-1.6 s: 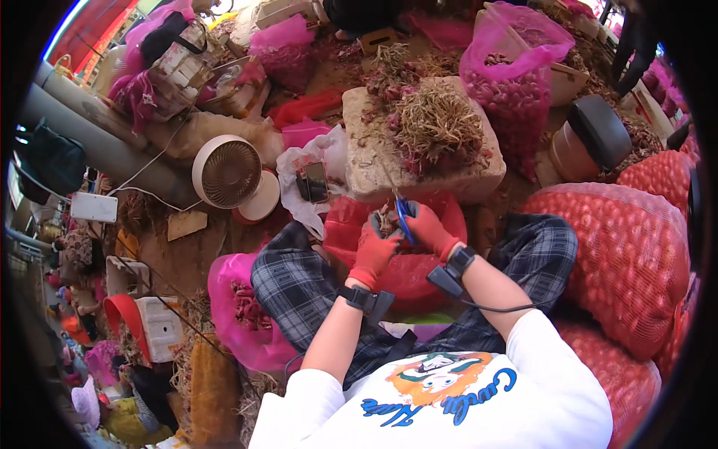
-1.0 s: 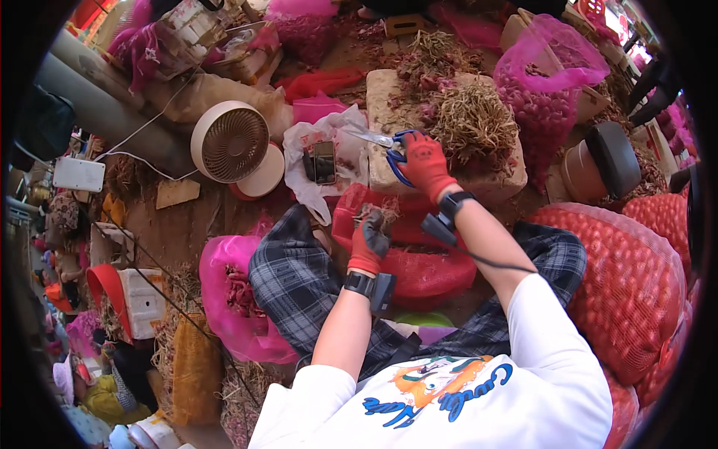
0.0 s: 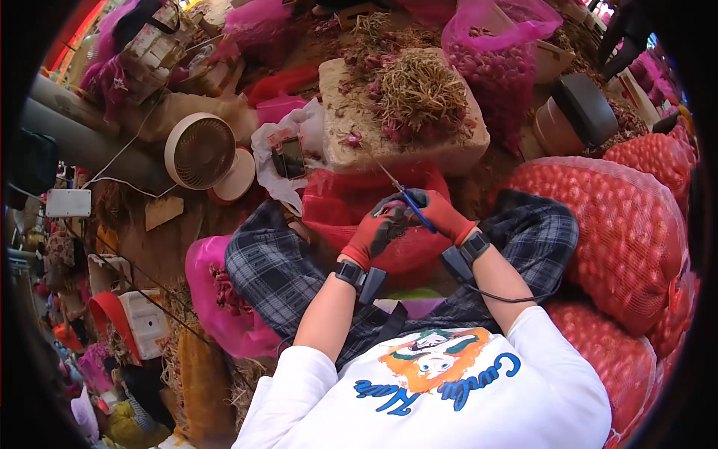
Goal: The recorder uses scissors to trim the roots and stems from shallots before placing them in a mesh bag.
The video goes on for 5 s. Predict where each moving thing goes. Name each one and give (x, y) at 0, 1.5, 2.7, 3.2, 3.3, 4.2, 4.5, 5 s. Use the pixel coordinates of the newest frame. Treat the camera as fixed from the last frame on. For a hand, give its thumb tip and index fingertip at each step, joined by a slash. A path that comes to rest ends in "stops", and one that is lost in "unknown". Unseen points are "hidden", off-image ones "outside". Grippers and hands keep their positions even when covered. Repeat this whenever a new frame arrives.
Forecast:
blue-handled scissors: (405, 193) (407, 216) (425, 199) (408, 219) (406, 220) (418, 196) (403, 205) (410, 196)
small purple shallot: (396, 210) (380, 198) (403, 218) (367, 194) (367, 194) (392, 212) (387, 217) (391, 210)
left hand: (389, 204)/(396, 199) (376, 201)/(381, 190) (399, 224)/(398, 207) (371, 203)/(358, 179) (373, 204)/(358, 177) (397, 219)/(398, 208) (378, 216)/(378, 213) (389, 211)/(394, 211)
right hand: (406, 210)/(400, 200) (402, 234)/(416, 220) (413, 211)/(406, 211) (401, 231)/(411, 225) (402, 232)/(412, 226) (410, 209)/(404, 205) (395, 225)/(395, 216) (406, 212)/(401, 204)

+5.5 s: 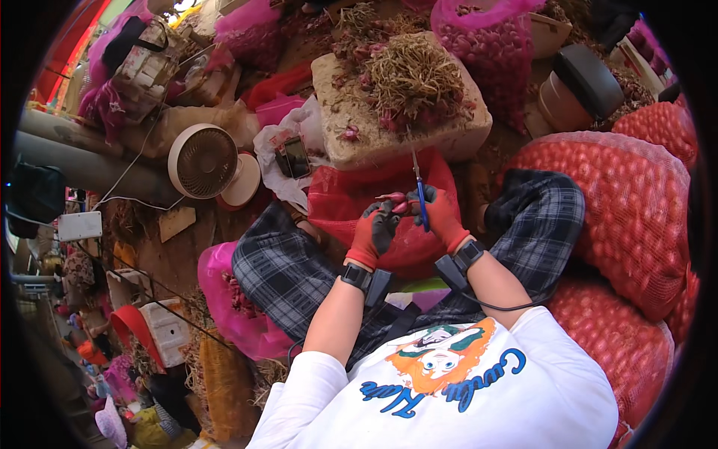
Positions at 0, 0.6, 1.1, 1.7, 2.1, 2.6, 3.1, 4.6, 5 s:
blue-handled scissors: (418, 182) (407, 205) (427, 239) (432, 206) (423, 181) (411, 178) (402, 195) (409, 219) (409, 220)
small purple shallot: (397, 202) (378, 189) hidden hidden hidden hidden hidden hidden hidden
small purple shallot: (351, 134) (351, 134) (351, 134) (341, 132) hidden hidden hidden (380, 205) (379, 209)
left hand: (391, 209)/(397, 201) (365, 191)/(372, 183) (213, 297)/(216, 295) (352, 151)/(348, 128) (350, 169)/(340, 143) (395, 195)/(396, 200) (383, 212)/(388, 211) (374, 209)/(380, 201) (376, 208)/(379, 203)
right hand: (410, 197)/(412, 195) (404, 219)/(412, 217) (431, 239)/(444, 228) (438, 219)/(451, 210) (420, 199)/(430, 193) (406, 199)/(398, 192) (397, 214)/(397, 207) (409, 239)/(423, 214) (408, 232)/(421, 221)

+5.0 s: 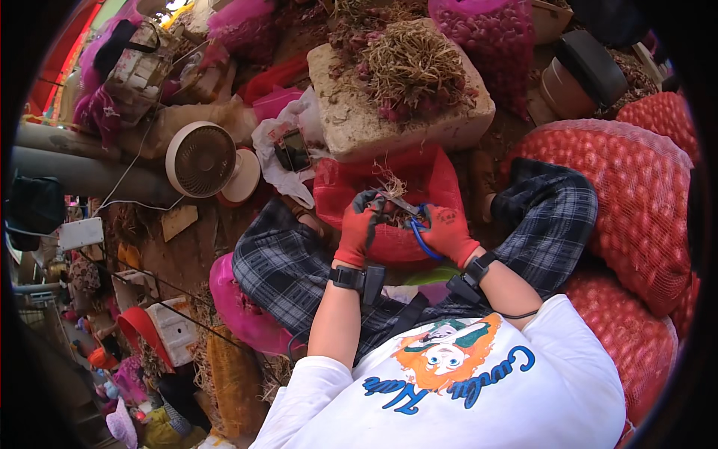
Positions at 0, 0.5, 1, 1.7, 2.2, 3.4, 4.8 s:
blue-handled scissors: (413, 211) (416, 215) (415, 213) (413, 212) (421, 195) (423, 185) (435, 183)
small purple shallot: (381, 201) (389, 204) (386, 196) (387, 203) (389, 201) (396, 208) (391, 198)
right hand: (412, 224)/(425, 212) (415, 222)/(424, 224) (410, 229)/(418, 220) (409, 235)/(424, 216) (415, 210)/(413, 213) (412, 206)/(409, 203) (418, 199)/(419, 200)

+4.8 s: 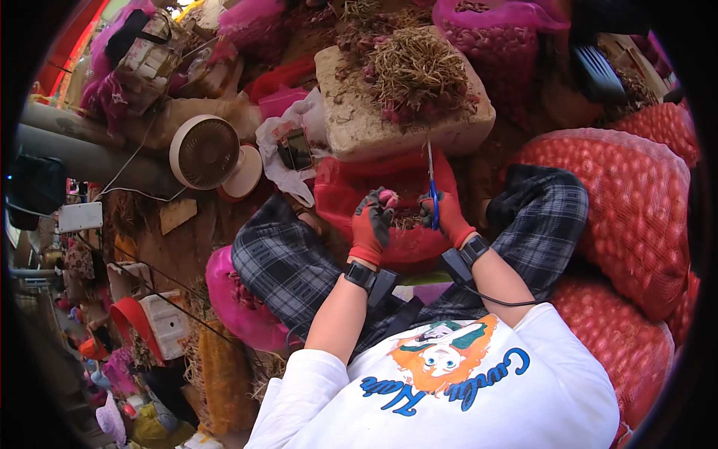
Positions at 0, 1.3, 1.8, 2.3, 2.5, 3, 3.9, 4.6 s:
blue-handled scissors: (432, 185) (419, 200) (413, 211) (404, 216) (415, 215) (421, 194) (436, 121) (493, 81)
small purple shallot: (388, 199) (212, 267) hidden hidden hidden hidden hidden hidden
bunch of shallots with dry stems: (416, 74) (416, 74) (416, 74) (416, 74) (416, 74) (416, 74) (416, 74) (425, 61)
pink mesh bag of trimmed shallots: (241, 302) (241, 302) (261, 287) (243, 282) (257, 283) (240, 266) (233, 253) (233, 253)
left hand: (386, 204)/(386, 195) (208, 278)/(199, 267) (279, 327)/(280, 318) (272, 319)/(273, 315) (286, 327)/(287, 334) (234, 203)/(236, 199) (393, 133)/(376, 115) (418, 77)/(400, 40)
right hand: (415, 200)/(415, 202) (417, 210)/(421, 209) (416, 220)/(418, 215) (413, 228)/(418, 217) (416, 228)/(426, 216) (420, 210)/(429, 197) (441, 138)/(456, 126) (488, 93)/(495, 90)

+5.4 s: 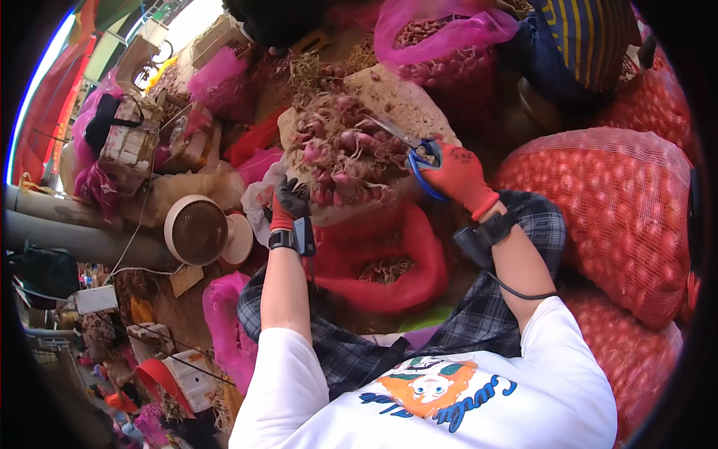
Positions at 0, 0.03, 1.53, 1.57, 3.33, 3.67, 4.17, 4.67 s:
blue-handled scissors: (412, 145) (418, 144) (405, 165) (404, 164) (362, 209) (368, 205) (382, 230) (374, 230)
small pink shallot: hidden hidden hidden hidden (322, 211) (321, 224) (362, 250) hidden
left hand: (294, 171)/(303, 174) (292, 177)/(300, 180) (348, 182)/(341, 181) (345, 179)/(341, 179) (314, 213)/(323, 213) (318, 225)/(325, 222) (357, 254)/(364, 254) (372, 259)/(373, 253)
right hand: (421, 162)/(437, 147) (420, 164)/(436, 149) (411, 183)/(427, 164) (411, 183)/(427, 164) (369, 218)/(370, 227) (369, 219)/(385, 220) (373, 251)/(376, 250) (375, 255)/(379, 238)

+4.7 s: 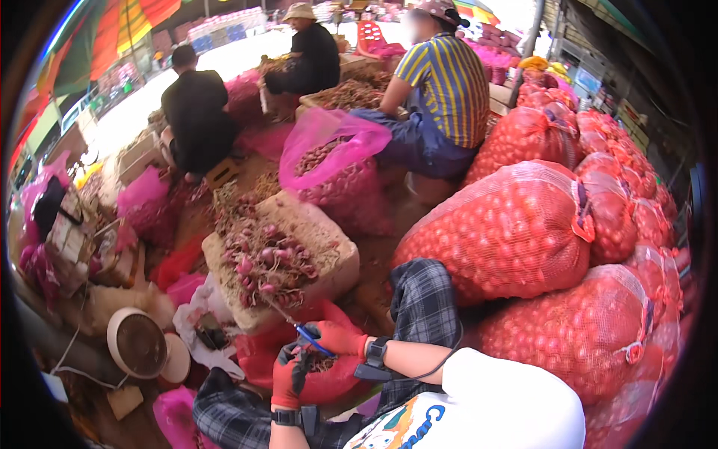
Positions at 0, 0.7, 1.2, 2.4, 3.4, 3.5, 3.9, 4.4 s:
blue-handled scissors: (297, 327) (292, 320) (317, 324) (328, 351) stops
small pink shallot: hidden hidden (289, 347) (297, 354) (291, 353) (292, 352) (292, 349) (177, 445)
left hand: (302, 351)/(302, 347) (287, 352)/(299, 342) (278, 354)/(283, 346) (298, 360)/(293, 347) (291, 362)/(285, 346) (291, 362)/(285, 346) (286, 356)/(290, 347) (180, 443)/(179, 439)
right hand: (304, 346)/(304, 333) (298, 343)/(300, 325) (315, 347)/(327, 331) (329, 365)/(334, 355) (334, 368)/(342, 353) (336, 367)/(347, 357) (332, 364)/(344, 359) (335, 361)/(341, 351)

